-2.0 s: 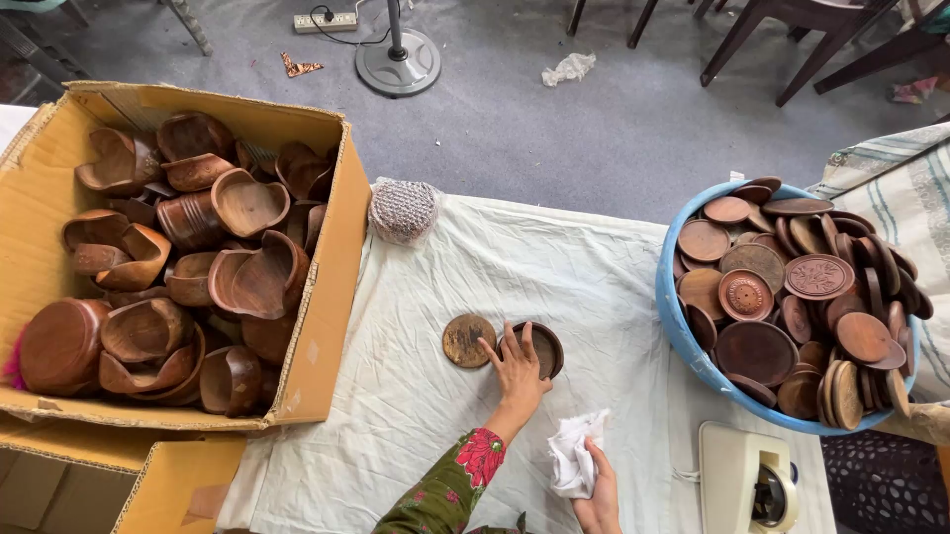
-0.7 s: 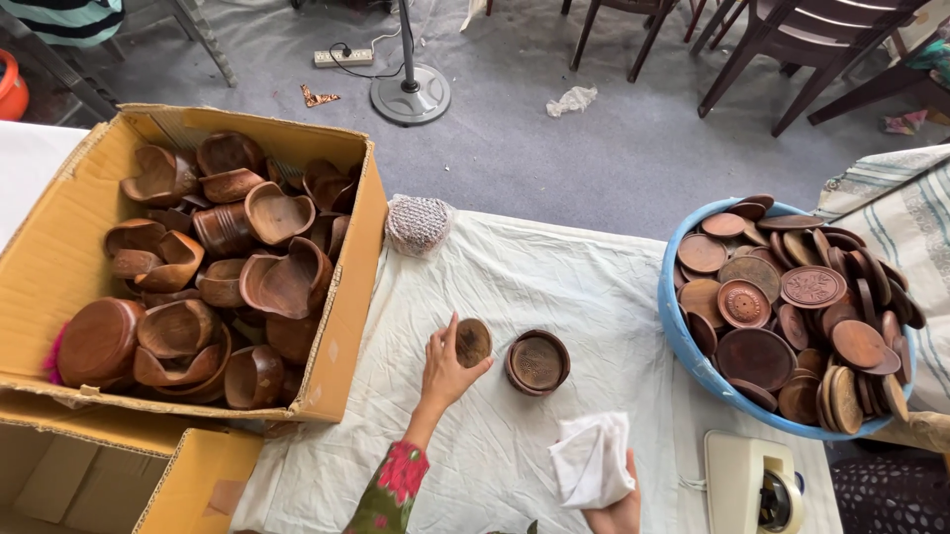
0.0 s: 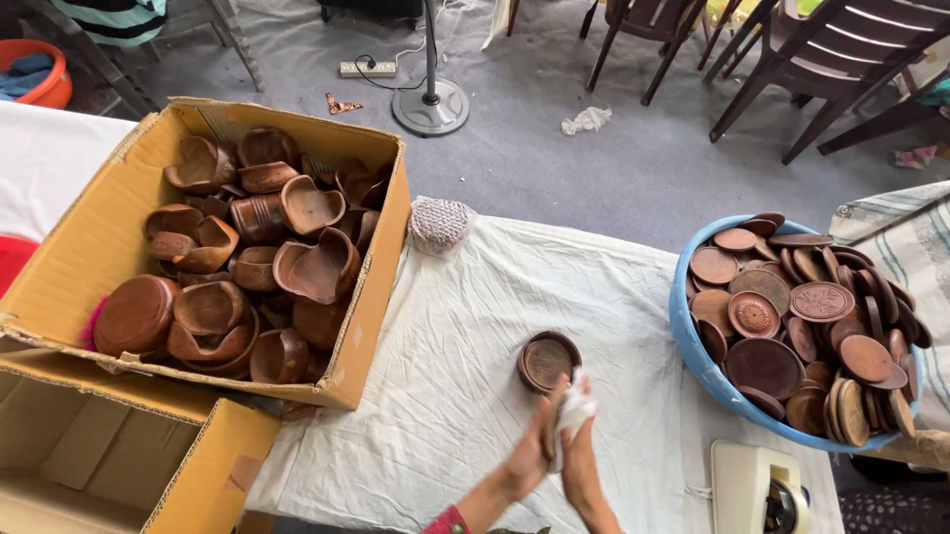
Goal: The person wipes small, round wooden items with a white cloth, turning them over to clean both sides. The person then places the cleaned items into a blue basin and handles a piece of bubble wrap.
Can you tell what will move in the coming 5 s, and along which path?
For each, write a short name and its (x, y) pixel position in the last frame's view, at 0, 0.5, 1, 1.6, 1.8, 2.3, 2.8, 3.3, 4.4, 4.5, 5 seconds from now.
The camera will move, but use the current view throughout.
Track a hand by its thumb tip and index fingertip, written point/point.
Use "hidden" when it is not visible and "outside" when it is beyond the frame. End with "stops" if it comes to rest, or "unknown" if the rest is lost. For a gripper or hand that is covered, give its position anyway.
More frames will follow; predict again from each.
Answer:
white cloth: (573, 415) (573, 410) (563, 400) (589, 388) (589, 398) (588, 429) (524, 435) (583, 399) (515, 437) (521, 440) (548, 419)
light brown carved wooden coaster: (554, 430) (558, 426) (550, 421) (578, 417) (564, 408) (548, 425) (538, 398) (566, 407) (549, 402) (547, 404) hidden
left hand: (541, 400)/(565, 383) (540, 400)/(563, 377) (533, 397)/(547, 373) (572, 420)/(571, 379) (578, 425)/(564, 374) (536, 383)/(536, 355) (521, 382)/(541, 361) (561, 397)/(562, 358) (514, 375)/(554, 364) (510, 370)/(551, 359) (547, 392)/(563, 371)
right hand: (565, 433)/(580, 392) (563, 430)/(572, 376) (563, 420)/(552, 388) (598, 409)/(578, 386) (601, 415)/(572, 388) (589, 424)/(582, 413) (530, 452)/(530, 421) (584, 423)/(561, 403) (520, 455)/(521, 416) (523, 463)/(524, 424) (540, 446)/(560, 403)

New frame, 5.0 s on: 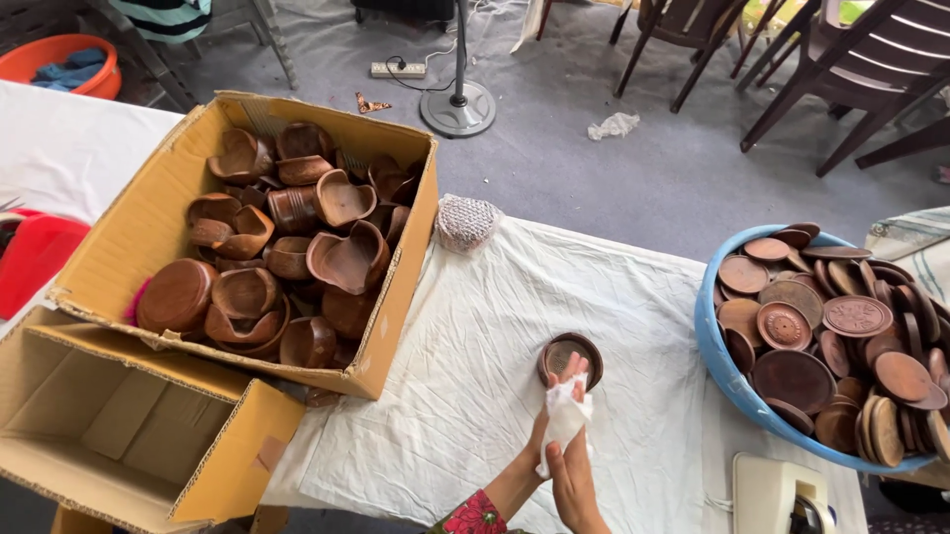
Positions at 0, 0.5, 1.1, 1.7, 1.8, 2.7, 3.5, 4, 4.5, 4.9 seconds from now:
white cloth: (564, 415) (585, 395) (599, 404) (532, 429) (542, 431) (585, 399) (565, 404) (566, 413) (557, 434) (601, 403)
light brown carved wooden coaster: hidden hidden (562, 424) (542, 397) (537, 397) (572, 421) (557, 435) (552, 422) (552, 409) (583, 430)
left hand: (564, 389)/(580, 369) (554, 390)/(568, 352) (525, 374)/(545, 367) (506, 368)/(541, 349) (506, 367)/(544, 349) (592, 440)/(586, 386) (545, 398)/(574, 396) (534, 381)/(559, 372) (536, 371)/(540, 344) (597, 419)/(577, 366)
right hand: (555, 441)/(576, 400) (581, 416)/(579, 388) (598, 411)/(590, 401) (535, 451)/(535, 417) (537, 453)/(541, 417) (605, 419)/(571, 397) (569, 422)/(569, 395) (567, 432)/(580, 405) (561, 450)/(557, 426) (614, 418)/(579, 398)

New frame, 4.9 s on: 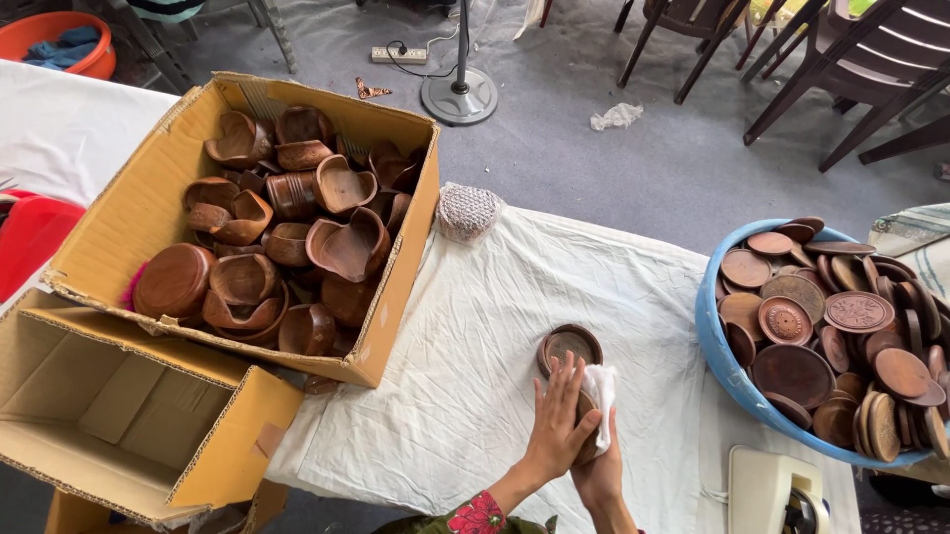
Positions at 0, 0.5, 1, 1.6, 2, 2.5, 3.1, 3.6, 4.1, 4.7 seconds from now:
white cloth: (601, 398) (590, 404) (586, 421) (612, 413) (569, 405) (567, 409) (580, 432) (639, 481) (618, 472) (613, 479)
light brown carved wooden coaster: (583, 424) (596, 442) (578, 437) (595, 450) (549, 425) (544, 420) (553, 456) (564, 355) stops
left hand: (598, 414)/(578, 360) (614, 440)/(597, 381) (593, 430)/(578, 379) (610, 444)/(601, 389) (534, 386)/(568, 382) (529, 385)/(565, 381) (558, 432)/(564, 430) (563, 342)/(555, 330) (583, 381)/(562, 319) (583, 392)/(574, 320)
right hand: (614, 412)/(579, 392) (617, 422)/(592, 399) (593, 436)/(567, 417) (622, 424)/(590, 402) (557, 432)/(580, 401) (563, 424)/(571, 396) (578, 436)/(580, 425) (653, 471)/(654, 463) (632, 459)/(631, 450) (625, 469)/(625, 459)

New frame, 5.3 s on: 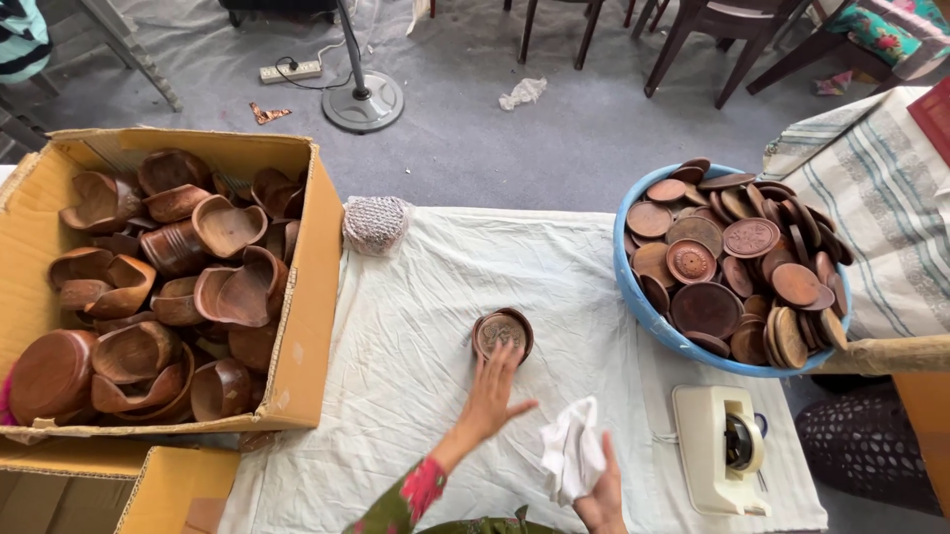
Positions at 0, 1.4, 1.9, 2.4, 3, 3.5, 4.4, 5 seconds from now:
white cloth: (572, 449) hidden (665, 451) (659, 406) (492, 395) (482, 379) (528, 402) (498, 409)
dark reddish wooden coaster: (705, 310) (708, 312) (677, 350) (503, 432) (511, 372) (500, 379) (496, 394) (480, 395)
left hand: (540, 405)/(517, 347) (714, 317)/(725, 283) (676, 343)/(660, 335) (496, 438)/(505, 423) (460, 374)/(511, 367) (464, 385)/(498, 372) (461, 371)/(468, 348) (456, 368)/(492, 349)

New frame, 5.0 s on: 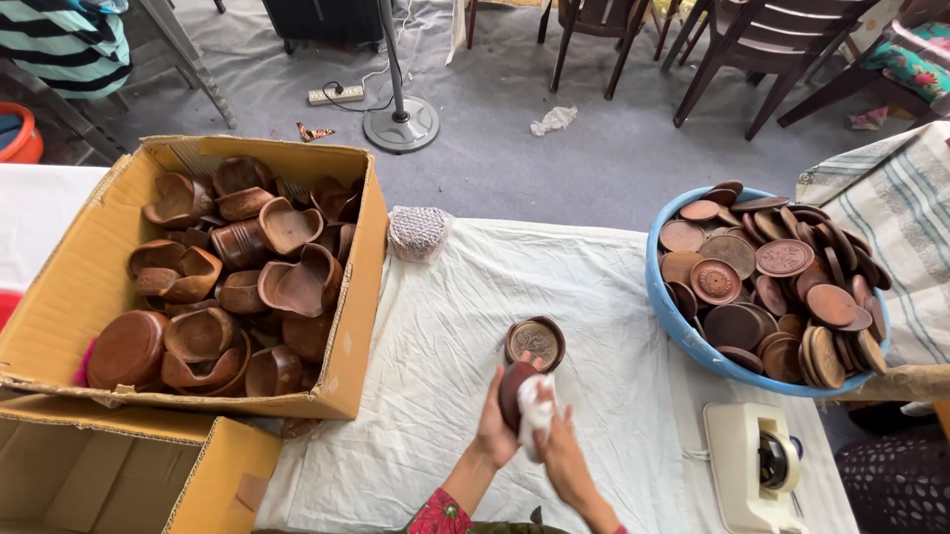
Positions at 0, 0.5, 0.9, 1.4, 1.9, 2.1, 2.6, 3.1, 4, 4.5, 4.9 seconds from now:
white cloth: (536, 411) (533, 408) (546, 420) (541, 381) (568, 374) (568, 397) (558, 393) (537, 406) (558, 436) (609, 448) (607, 455)
dark reddish wooden coaster: (518, 396) (520, 404) (527, 409) (524, 394) (569, 396) (551, 398) (532, 427) (523, 402) (518, 450) (532, 339) (538, 341)
left hand: (497, 368)/(530, 353) (503, 378)/(532, 358) (535, 404)/(537, 370) (503, 368)/(541, 357) (559, 401)/(557, 368) (573, 423)/(570, 380) (507, 379)/(530, 368) (488, 377)/(511, 357) (531, 489)/(520, 422) (540, 372)/(534, 309) (545, 372)/(543, 310)
right hand: (535, 428)/(537, 391) (528, 424)/(538, 387) (554, 409)/(538, 398) (540, 394)/(549, 372) (584, 392)/(566, 374) (586, 397)/(562, 382) (559, 402)/(552, 393) (536, 419)/(533, 398) (558, 437)/(557, 427) (614, 441)/(612, 432) (611, 448)/(610, 439)

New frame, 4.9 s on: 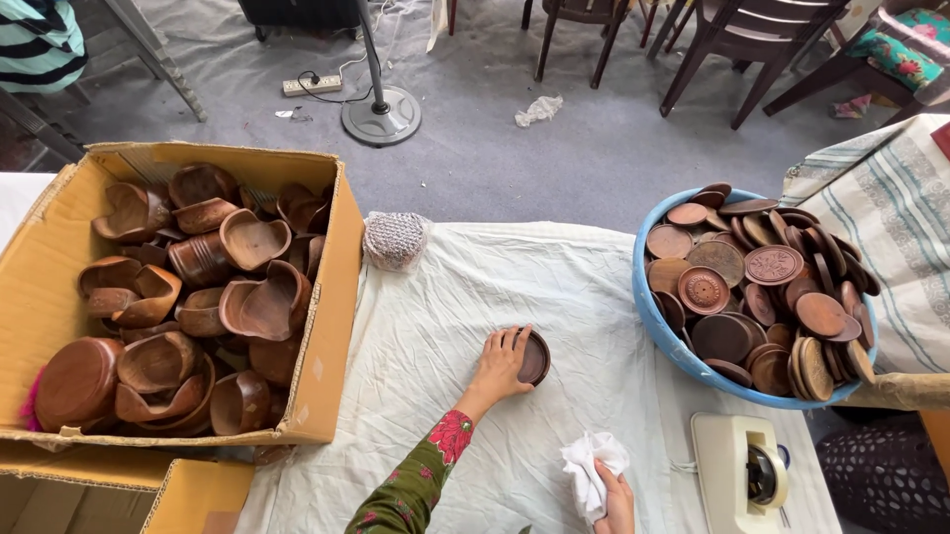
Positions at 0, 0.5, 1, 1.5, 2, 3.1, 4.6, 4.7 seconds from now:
white cloth: (594, 469) (583, 467) (572, 466) (576, 469) (570, 459) (592, 481) (636, 472) (635, 448)
dark reddish wooden coaster: (522, 356) (519, 358) (525, 355) (517, 353) (522, 352) (561, 323) (725, 331) (725, 331)
plain brown wooden coaster: hidden hidden hidden hidden hidden hidden (621, 444) (572, 464)
left hand: (531, 387)/(528, 324) (533, 386)/(519, 329) (541, 394)/(520, 325) (503, 361)/(493, 331) (526, 384)/(507, 320) (583, 351)/(563, 298) (607, 409)/(617, 413) (558, 414)/(567, 424)
right hand: (598, 462)/(597, 451) (590, 459)/(586, 448) (581, 457)/(577, 448) (584, 459)/(579, 449) (578, 451)/(573, 443) (603, 473)/(594, 465) (655, 461)/(633, 446) (663, 443)/(639, 426)

